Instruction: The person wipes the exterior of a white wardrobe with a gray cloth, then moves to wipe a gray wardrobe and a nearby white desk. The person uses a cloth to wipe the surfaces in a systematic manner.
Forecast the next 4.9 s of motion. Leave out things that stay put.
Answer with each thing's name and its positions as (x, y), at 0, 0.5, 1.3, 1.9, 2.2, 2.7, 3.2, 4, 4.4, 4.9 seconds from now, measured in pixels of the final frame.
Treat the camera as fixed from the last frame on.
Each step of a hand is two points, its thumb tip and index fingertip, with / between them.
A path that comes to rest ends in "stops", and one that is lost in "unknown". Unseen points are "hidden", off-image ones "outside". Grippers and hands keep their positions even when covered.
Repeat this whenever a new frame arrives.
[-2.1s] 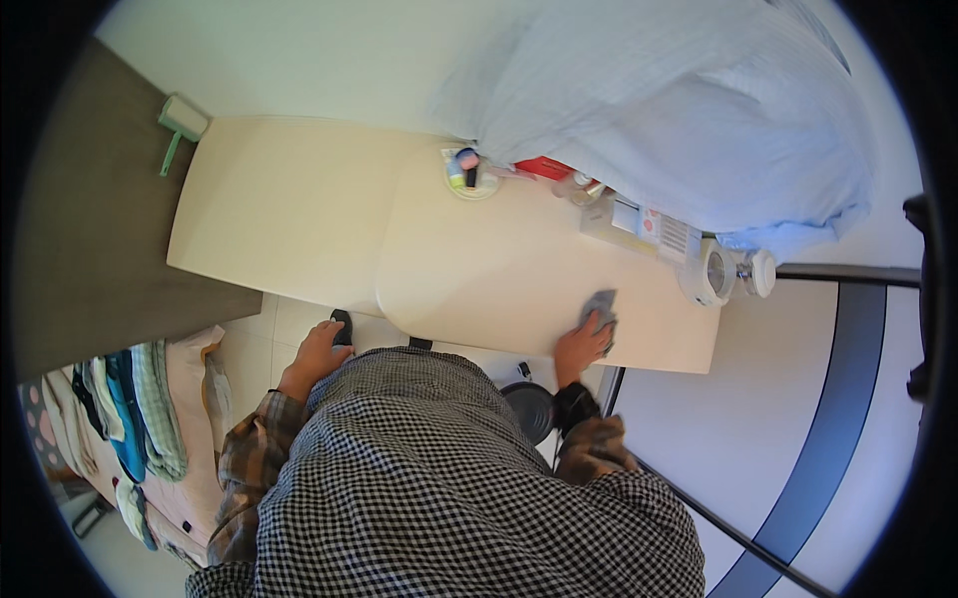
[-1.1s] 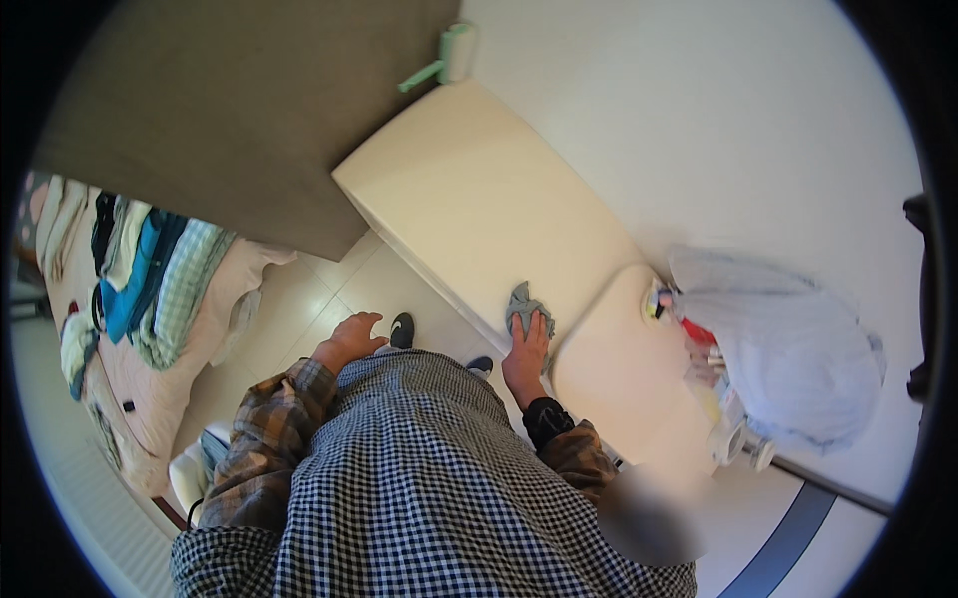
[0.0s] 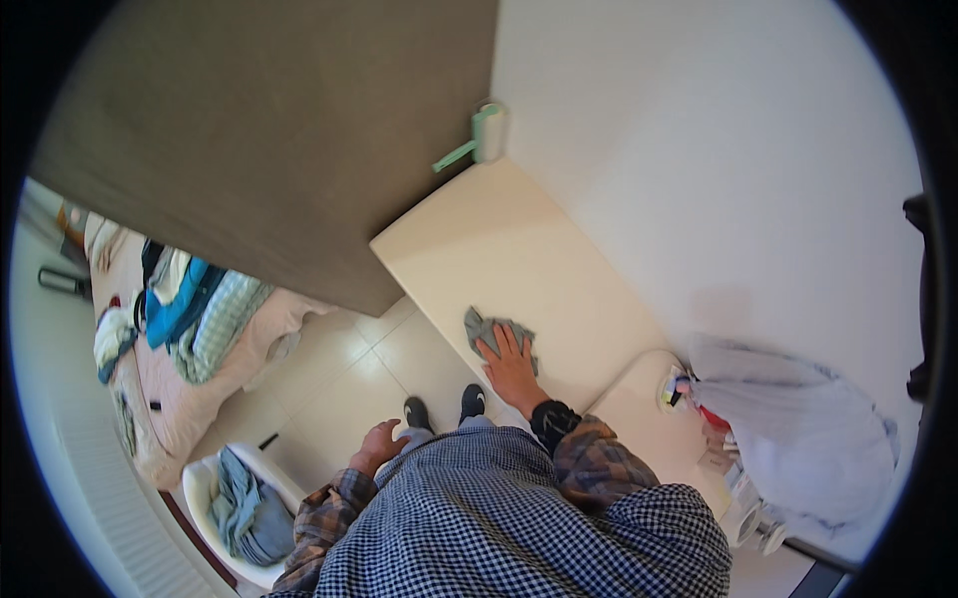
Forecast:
gray cleaning cloth: (498, 333) (536, 427) (649, 487) (665, 507) (687, 549) (693, 554) (655, 514) (560, 429) (492, 371) (456, 344)
left hand: (410, 439)/(398, 420) (417, 436)/(414, 414) (546, 473)/(561, 428) unknown
right hand: (486, 368)/(479, 340) (514, 452)/(520, 424) (626, 497)/(644, 485) (646, 515)/(665, 505) (670, 551)/(687, 546) (676, 558)/(694, 553) (632, 529)/(647, 516) (559, 456)/(555, 434) (501, 392)/(481, 377) (473, 359)/(456, 355)

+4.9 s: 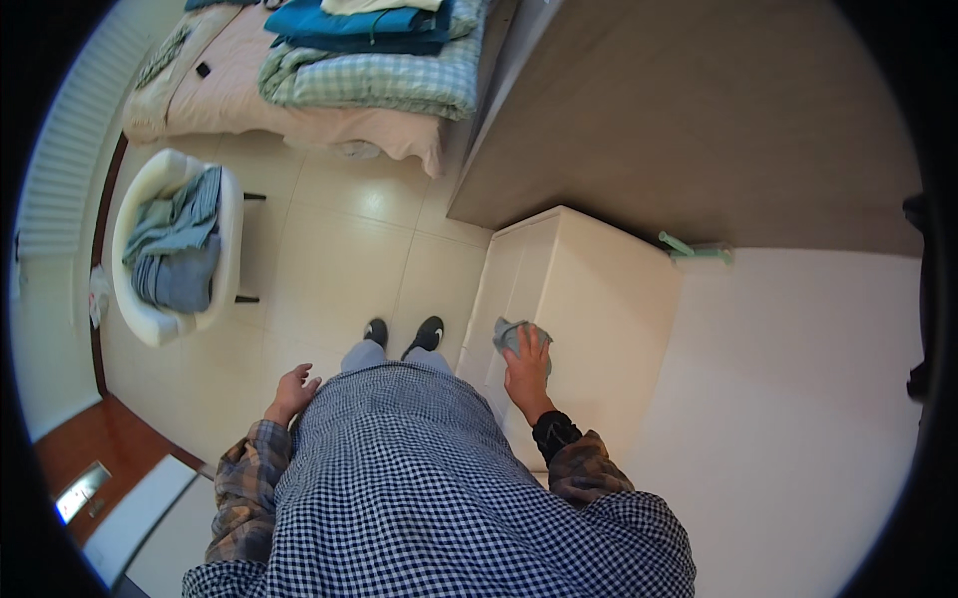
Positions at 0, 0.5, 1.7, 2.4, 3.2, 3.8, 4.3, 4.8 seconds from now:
gray cleaning cloth: (518, 336) (553, 254) (523, 376) (608, 271) (615, 156) (708, 159) (822, 219) (619, 186)
left hand: (319, 383)/(308, 366) (308, 371)/(300, 354) (360, 283)/(360, 257) outside outside outside outside outside
right hand: (516, 359)/(508, 343) (539, 269)/(538, 267) (521, 383)/(535, 366) (595, 289)/(625, 267) (604, 147)/(631, 168) (702, 155)/(729, 176) (823, 220)/(826, 235) (653, 191)/(649, 201)

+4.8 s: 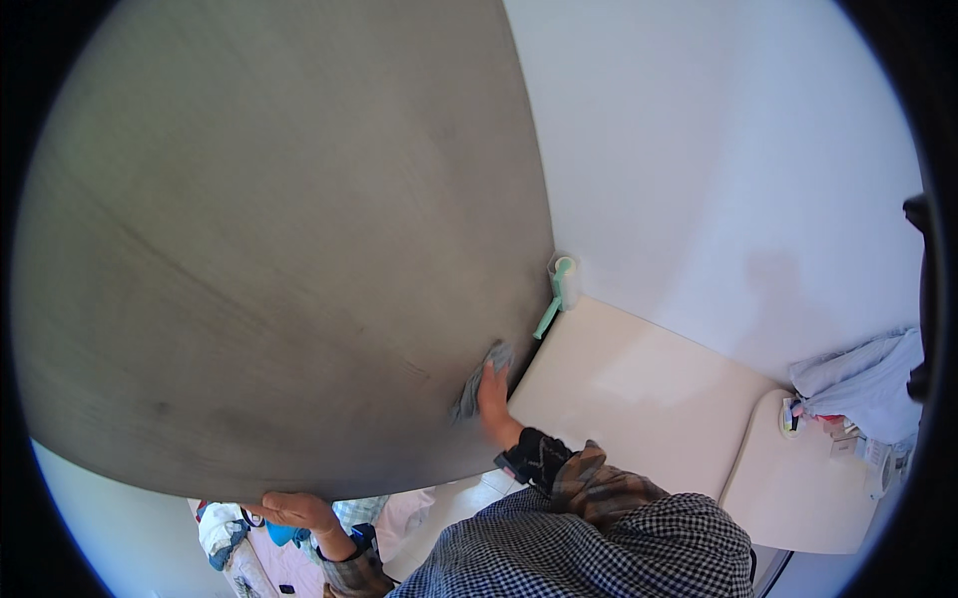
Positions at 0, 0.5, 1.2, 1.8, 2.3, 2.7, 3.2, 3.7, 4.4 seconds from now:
gray cleaning cloth: (484, 377) (460, 420) (435, 490) (307, 519) (211, 439) (403, 473) (388, 457) (286, 413) (265, 366)
left hand: (258, 497)/(225, 477) (285, 482)/(240, 461) (331, 512)/(294, 483) (333, 539)/(291, 524) (238, 444)/(185, 433) (400, 469)/(380, 458) (388, 457)/(381, 447) (294, 428)/(276, 405) (290, 385)/(249, 370)
right hand: (489, 350)/(503, 340) (462, 399)/(480, 381) (431, 472)/(449, 452) (331, 550)/(316, 512) (413, 516)/(402, 500) (313, 482)/(313, 434) (297, 452)/(287, 433) (303, 460)/(301, 435) (330, 468)/(368, 432)

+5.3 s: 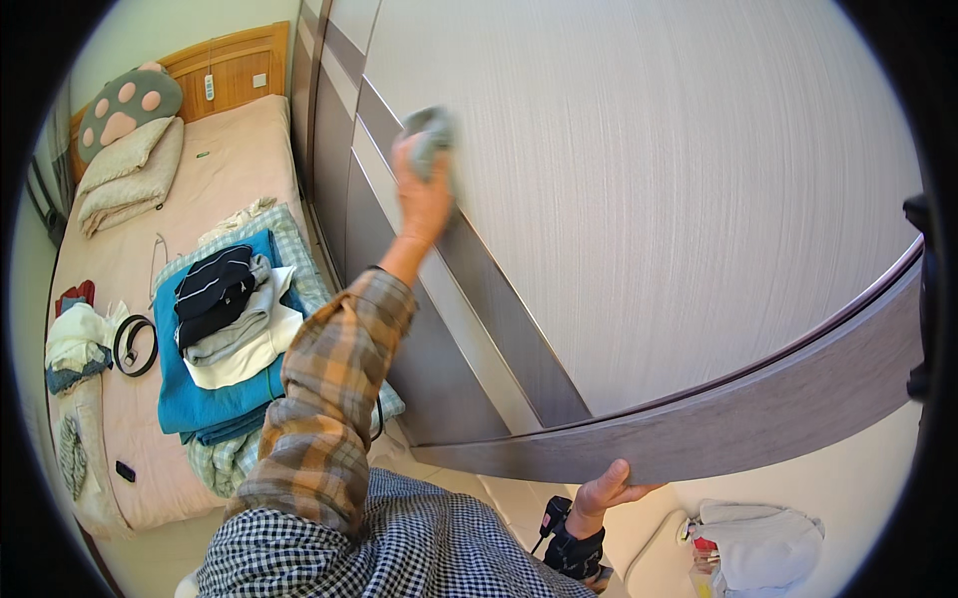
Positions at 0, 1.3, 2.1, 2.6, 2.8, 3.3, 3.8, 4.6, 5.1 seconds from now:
gray cleaning cloth: (430, 141) (421, 442) (585, 578) (604, 584) outside outside outside outside outside
left hand: (448, 163)/(432, 145) (429, 438)/(419, 416) (577, 595)/(595, 569) (596, 577)/(603, 575) outside/(608, 595) outside outside outside outside
right hand: (618, 462)/(679, 447) (566, 495)/(587, 463) (575, 581)/(600, 570) (608, 592)/(609, 593) outside outside outside outside outside

